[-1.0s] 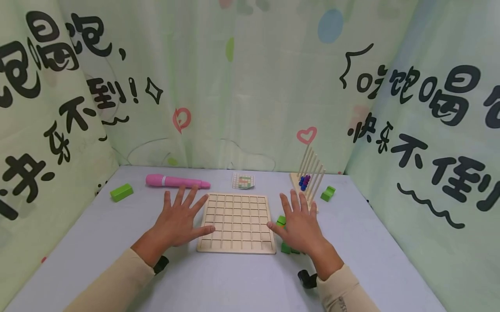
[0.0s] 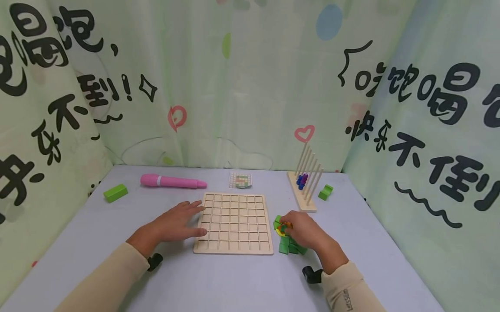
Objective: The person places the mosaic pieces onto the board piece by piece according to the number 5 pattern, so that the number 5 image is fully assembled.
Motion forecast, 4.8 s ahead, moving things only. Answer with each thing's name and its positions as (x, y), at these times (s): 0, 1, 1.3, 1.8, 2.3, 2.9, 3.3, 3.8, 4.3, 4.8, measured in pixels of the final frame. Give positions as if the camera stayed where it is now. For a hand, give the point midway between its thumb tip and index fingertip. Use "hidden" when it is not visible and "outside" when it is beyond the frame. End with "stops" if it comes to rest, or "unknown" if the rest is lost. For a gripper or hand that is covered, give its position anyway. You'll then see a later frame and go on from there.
dark green quarter-circle tile: hidden (283, 232) (280, 221) (259, 213) (233, 205) (225, 204) stops
left hand: (213, 218) (210, 231) stops
right hand: (288, 226) (290, 230) (285, 223) (262, 211) (242, 202) (233, 200) (232, 201) (236, 200) (266, 203) (291, 207)

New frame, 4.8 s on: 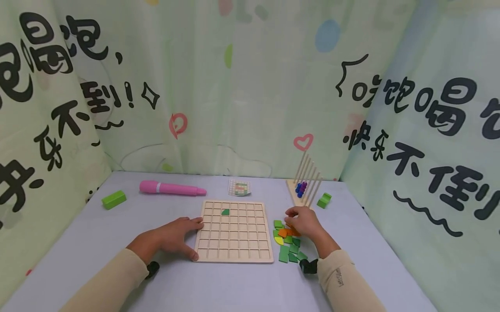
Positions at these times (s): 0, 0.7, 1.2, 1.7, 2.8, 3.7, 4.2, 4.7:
orange square tile: hidden (290, 222) (283, 216) (260, 214) (225, 217) stops
right hand: (291, 215) (295, 222) (289, 215) (267, 213) (233, 214) (233, 214) (247, 216) (274, 219)

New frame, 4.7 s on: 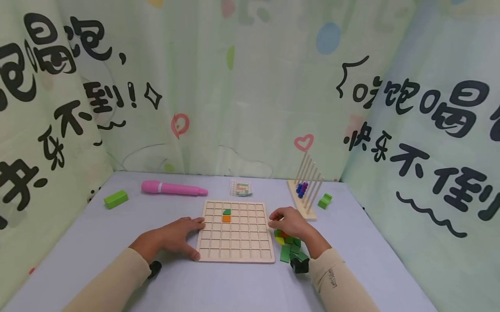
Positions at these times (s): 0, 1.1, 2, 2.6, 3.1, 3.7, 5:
orange square tile: (284, 234) (284, 231) (252, 224) (232, 224) (226, 225) stops
right hand: (275, 220) (288, 230) (259, 223) (240, 221) (234, 220) (233, 221) (271, 220)

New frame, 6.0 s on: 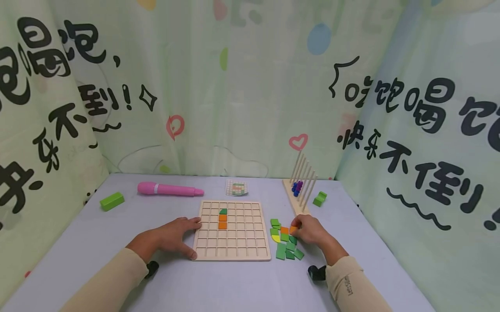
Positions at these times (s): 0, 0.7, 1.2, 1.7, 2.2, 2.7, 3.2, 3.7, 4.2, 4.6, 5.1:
orange square tile: (294, 230) (278, 223) (257, 222) (237, 225) (231, 225) stops
right hand: (297, 229) (282, 220) (263, 220) (244, 221) (239, 221) (238, 221) (244, 220) (269, 223) (286, 226) stops

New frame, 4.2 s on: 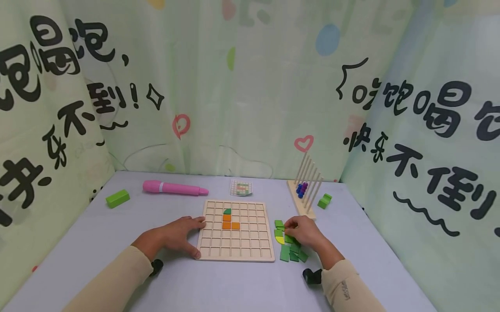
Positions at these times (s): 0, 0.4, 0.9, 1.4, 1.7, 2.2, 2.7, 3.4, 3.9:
orange square tile: (289, 231) (288, 231) (287, 230) (273, 228) (259, 226) (246, 224) stops
right hand: (291, 228) (294, 230) (293, 228) (279, 225) (266, 224) (253, 221) (251, 222) (255, 219) (277, 215)

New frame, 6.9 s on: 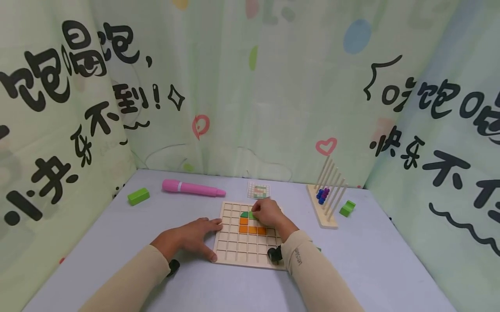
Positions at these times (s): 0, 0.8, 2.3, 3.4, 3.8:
light green tile: (298, 235) (298, 235) (300, 234) (263, 216) (262, 217)
right hand: (260, 211) (294, 218) (306, 232) (270, 212) (269, 213)

